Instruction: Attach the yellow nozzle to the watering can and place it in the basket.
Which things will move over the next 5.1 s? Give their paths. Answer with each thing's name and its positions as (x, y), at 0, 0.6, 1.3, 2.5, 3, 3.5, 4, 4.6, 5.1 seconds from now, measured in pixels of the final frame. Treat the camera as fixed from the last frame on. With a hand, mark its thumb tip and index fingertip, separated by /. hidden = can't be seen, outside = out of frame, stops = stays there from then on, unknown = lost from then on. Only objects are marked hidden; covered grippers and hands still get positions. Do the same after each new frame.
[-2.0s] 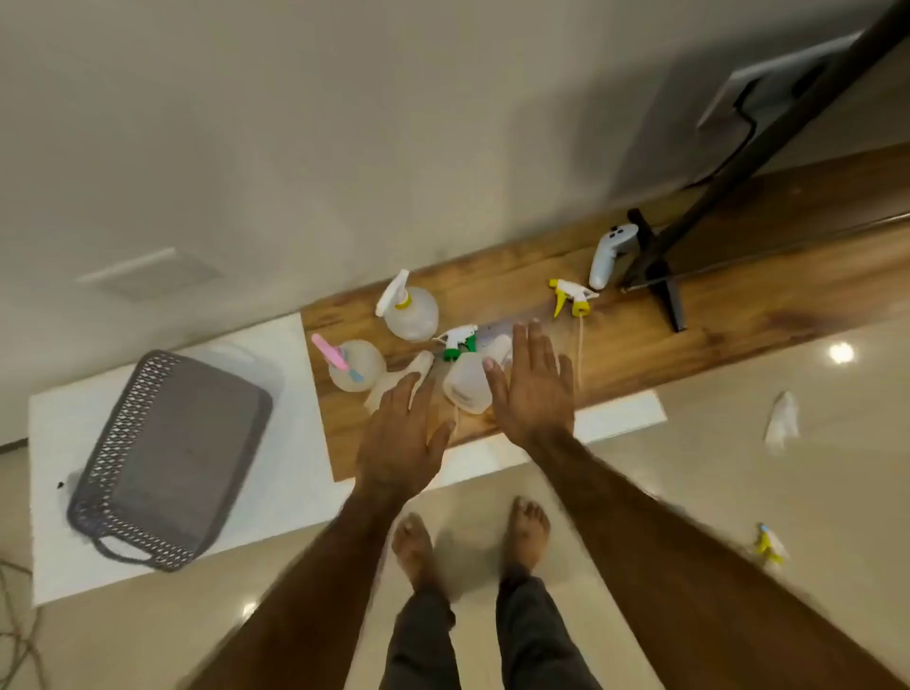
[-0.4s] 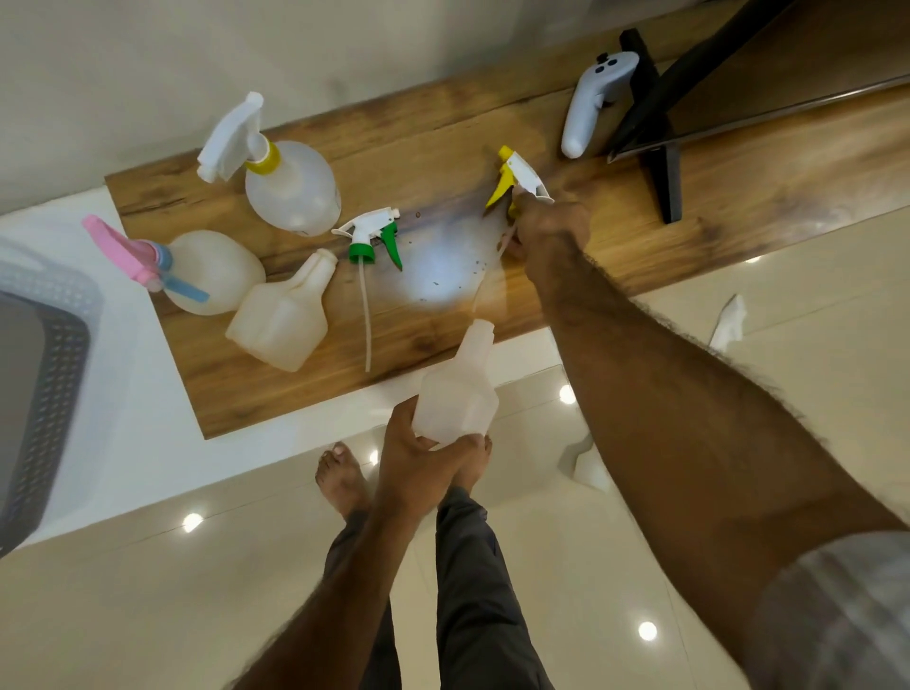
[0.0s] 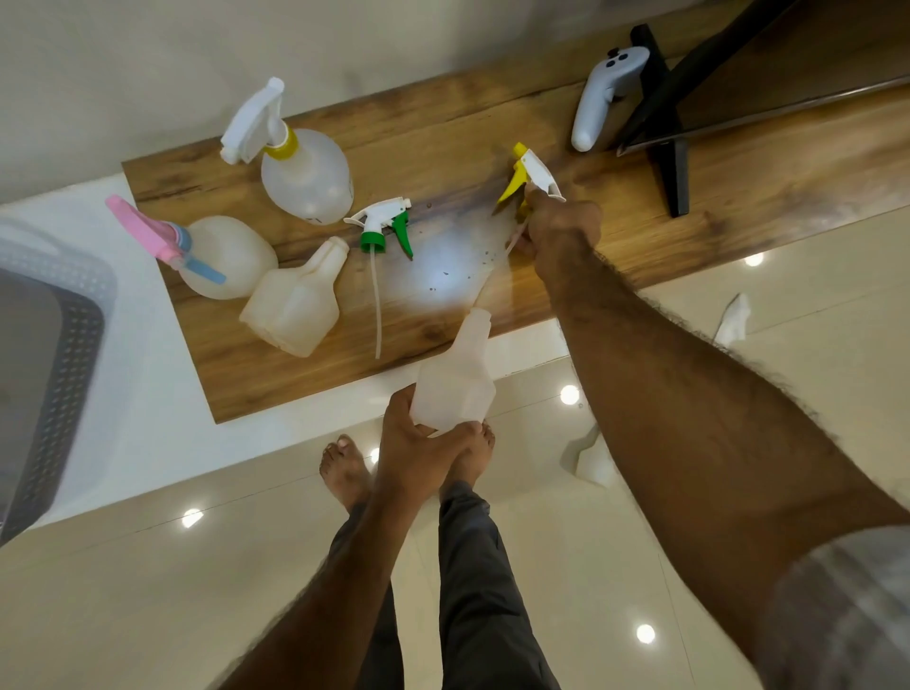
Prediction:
yellow and white spray nozzle: hidden (501, 212) (489, 223) (495, 218) (483, 217) (482, 223) (484, 216) (501, 215) (495, 205)
white translucent angular bottle: hidden (458, 357) (460, 331) (457, 322) (455, 327) (452, 331) (457, 318) (457, 318) (451, 313)

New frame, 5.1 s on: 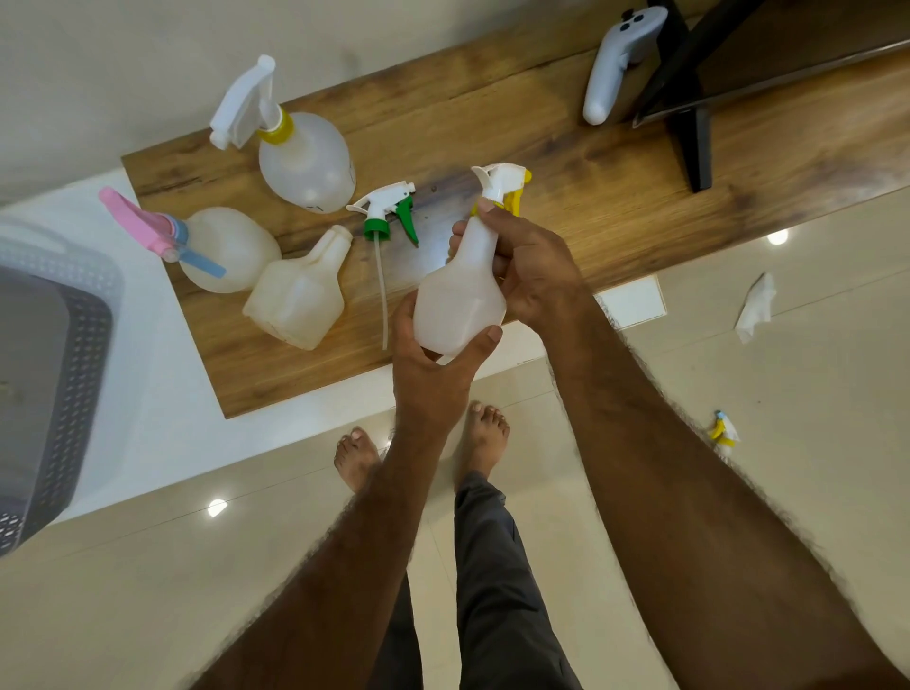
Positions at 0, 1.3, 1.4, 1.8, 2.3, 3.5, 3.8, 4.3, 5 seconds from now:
yellow and white spray nozzle: (502, 184) (485, 173) (488, 171) (480, 166) (490, 177) (332, 149) (59, 217) outside outside
white translucent angular bottle: (459, 300) (447, 292) (445, 293) (442, 289) (455, 291) (379, 308) (234, 346) outside outside
left hand: (498, 328)/(423, 291) (484, 320)/(410, 285) (485, 319)/(407, 285) (485, 315)/(405, 282) (479, 325)/(429, 295) (391, 342)/(322, 300) (236, 393)/(153, 325) outside outside
right hand: (470, 215)/(465, 231) (458, 211)/(454, 225) (454, 210)/(463, 224) (456, 205)/(456, 220) (460, 211)/(460, 222) (341, 215)/(348, 214) (95, 294)/(111, 258) outside outside

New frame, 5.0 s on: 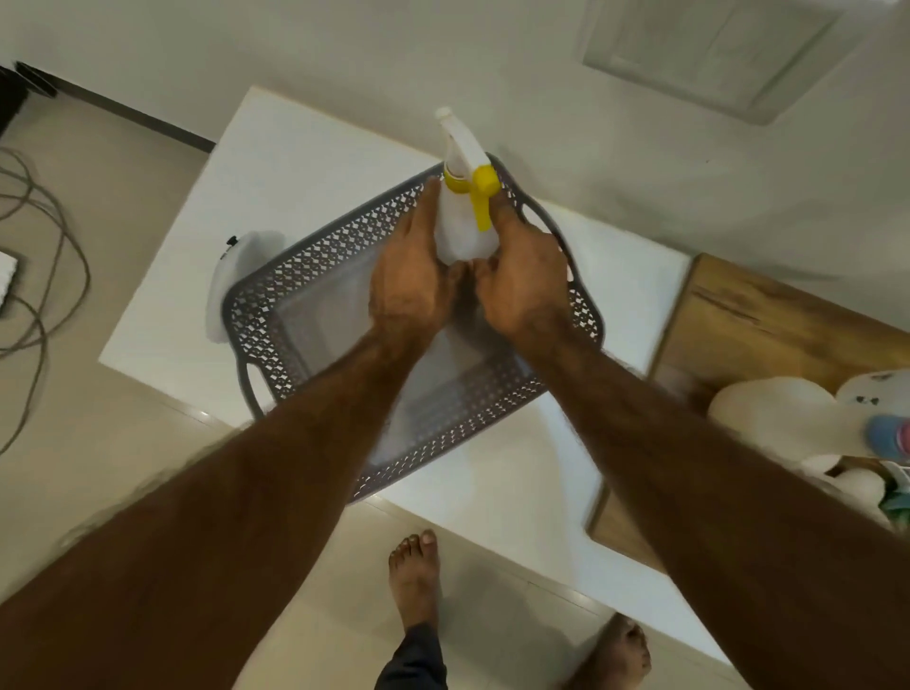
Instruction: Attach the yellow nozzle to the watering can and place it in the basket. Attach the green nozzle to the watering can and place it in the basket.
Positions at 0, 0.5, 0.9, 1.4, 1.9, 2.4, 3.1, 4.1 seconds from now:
yellow and white spray nozzle: (468, 165) (432, 178) (432, 178) hidden hidden hidden hidden hidden
white translucent angular bottle: (465, 229) (448, 221) stops
green and white spray nozzle: (896, 491) (896, 491) (896, 491) outside outside outside outside outside
yellowish translucent angular bottle: (850, 488) (850, 488) (850, 488) (827, 531) (805, 557) (812, 653) (818, 658) (867, 617)
left hand: (471, 254)/(432, 186) (585, 386)/(557, 357) (803, 576)/(727, 545) outside/(764, 487) (831, 617)/(750, 536) outside/(742, 611) outside/(745, 615) outside/(809, 607)
right hand: (482, 262)/(495, 183) (632, 391)/(647, 356) (893, 651)/(859, 643) outside/(885, 541) outside/(881, 515) outside outside outside/(881, 536)

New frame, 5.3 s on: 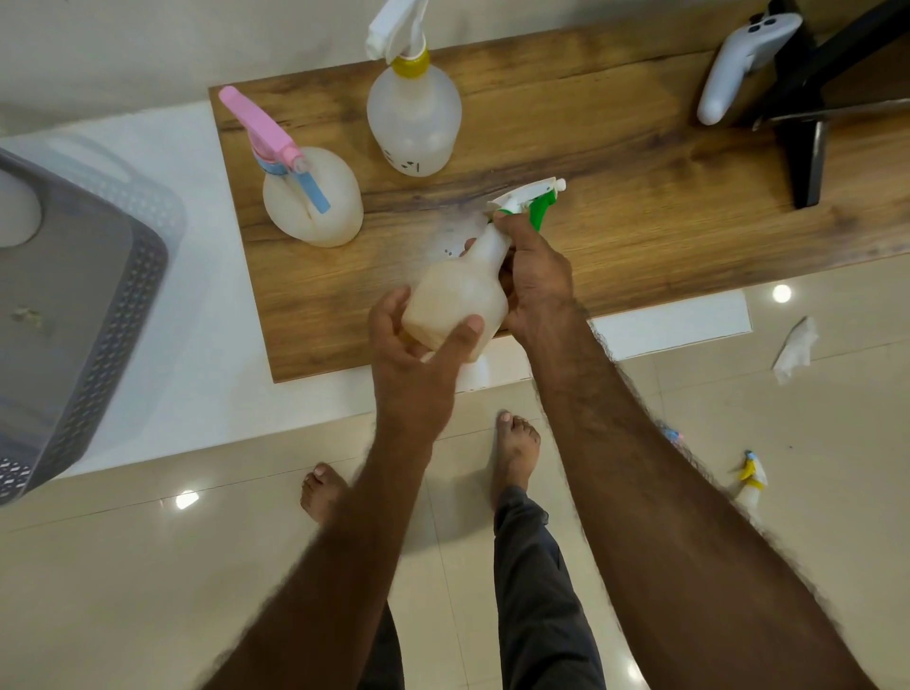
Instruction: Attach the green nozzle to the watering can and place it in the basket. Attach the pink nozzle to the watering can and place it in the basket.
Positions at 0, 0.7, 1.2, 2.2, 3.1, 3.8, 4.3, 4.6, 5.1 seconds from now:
green and white spray nozzle: (528, 201) (538, 206) (536, 207) (500, 207) outside outside outside stops
yellowish translucent angular bottle: (458, 299) (462, 298) (452, 295) (444, 321) (77, 312) (50, 236) stops
round spray bottle with pink head and blue trigger: (310, 192) (310, 192) (310, 192) (310, 192) (310, 192) (310, 192) (310, 192) (313, 193) (212, 216)
left hand: (469, 304)/(409, 290) (445, 301)/(425, 312) (405, 282)/(423, 303) (447, 328)/(434, 292) (66, 369)/(1, 286) (57, 267)/(1, 231) (302, 280)/(248, 232) (336, 230)/(276, 171) (242, 232)/(171, 187)
right hand: (483, 224)/(481, 240) (491, 226)/(489, 242) (488, 229)/(486, 243) (459, 301)/(444, 301) (10, 337)/(8, 265) (60, 249)/(41, 199) (343, 276)/(369, 235) (317, 236)/(342, 157) (200, 257)/(226, 157)

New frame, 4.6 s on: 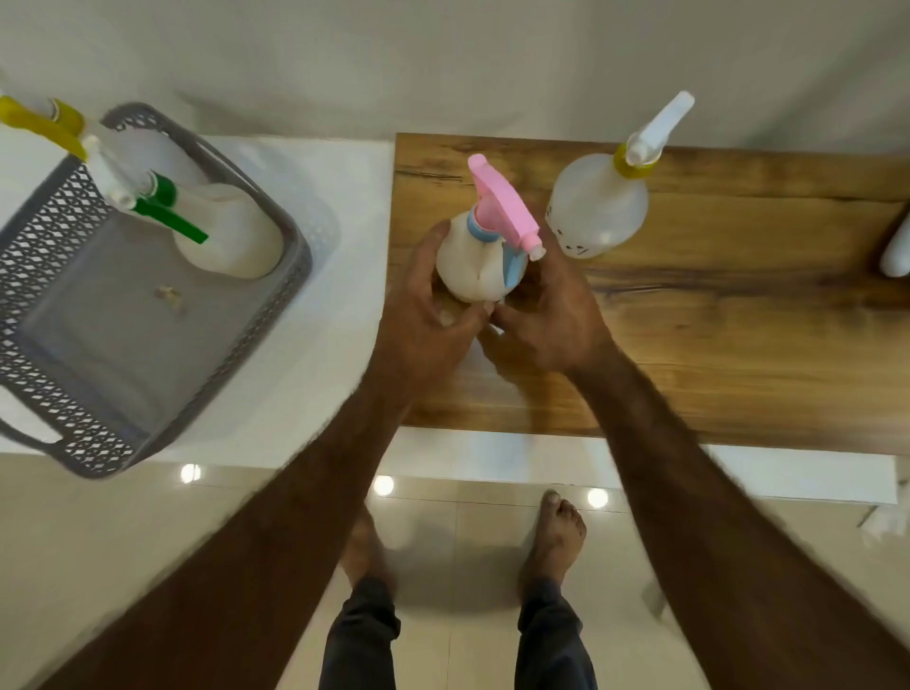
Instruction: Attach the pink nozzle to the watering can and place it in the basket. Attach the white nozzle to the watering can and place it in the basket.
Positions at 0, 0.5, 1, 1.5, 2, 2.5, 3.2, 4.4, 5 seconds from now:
round spray bottle with pink head and blue trigger: (481, 255) (394, 262) (103, 326) (102, 257) (103, 248) stops
round spray bottle with white head and yellow collar: (600, 201) (600, 201) (600, 201) (600, 201) (600, 201) (600, 201) (602, 205) (105, 315) (68, 332)
left hand: (497, 297)/(453, 227) (432, 289)/(369, 227) (134, 348)/(31, 299) (90, 267)/(57, 234) (84, 280)/(35, 274) (360, 302)/(349, 284) (609, 226)/(573, 168) (161, 347)/(84, 300) (117, 328)/(86, 316)
right hand: (475, 297)/(514, 226) (388, 305)/(431, 212) (107, 375)/(112, 270) (100, 288)/(102, 223) (108, 300)/(121, 263) (418, 294)/(441, 280) (585, 234)/(652, 179) (131, 372)/(177, 245) (142, 364)/(130, 288)

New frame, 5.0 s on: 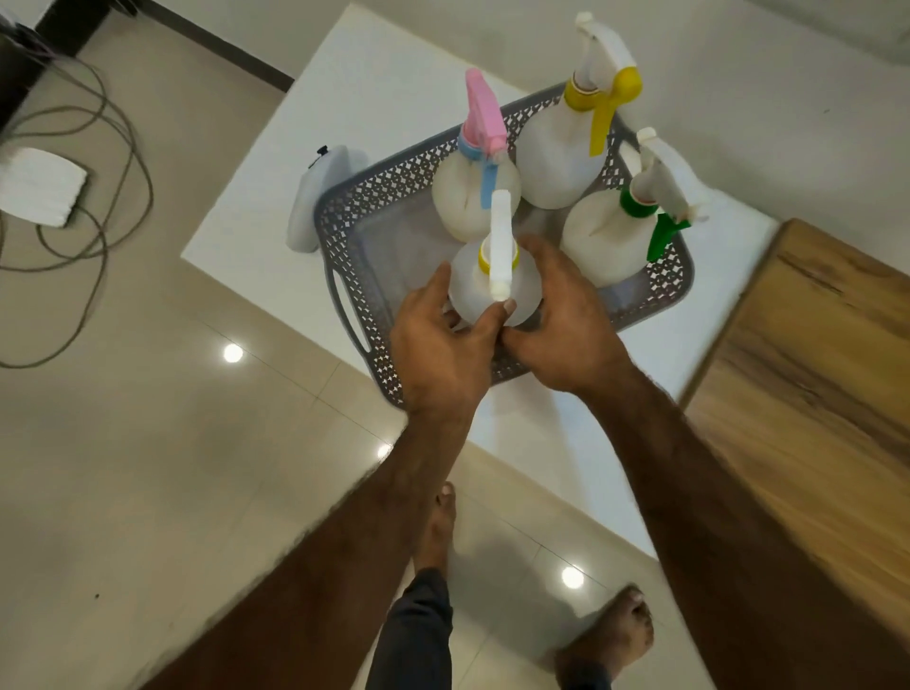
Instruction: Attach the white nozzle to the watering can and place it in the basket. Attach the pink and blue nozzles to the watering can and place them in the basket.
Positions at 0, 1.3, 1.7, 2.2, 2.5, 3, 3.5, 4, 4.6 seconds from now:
round spray bottle with white head and yellow collar: (495, 282) hidden hidden hidden hidden hidden (525, 279) stops
spray bottle with blue head and pink trigger: outside outside outside outside outside outside outside (693, 535) (413, 269)
left hand: (515, 292)/(459, 256) (691, 657)/(659, 608) outside outside outside outside outside (712, 629)/(719, 506) (432, 316)/(390, 237)
right hand: (493, 327)/(510, 251) outside outside outside outside outside outside outside/(784, 541) (429, 314)/(439, 229)

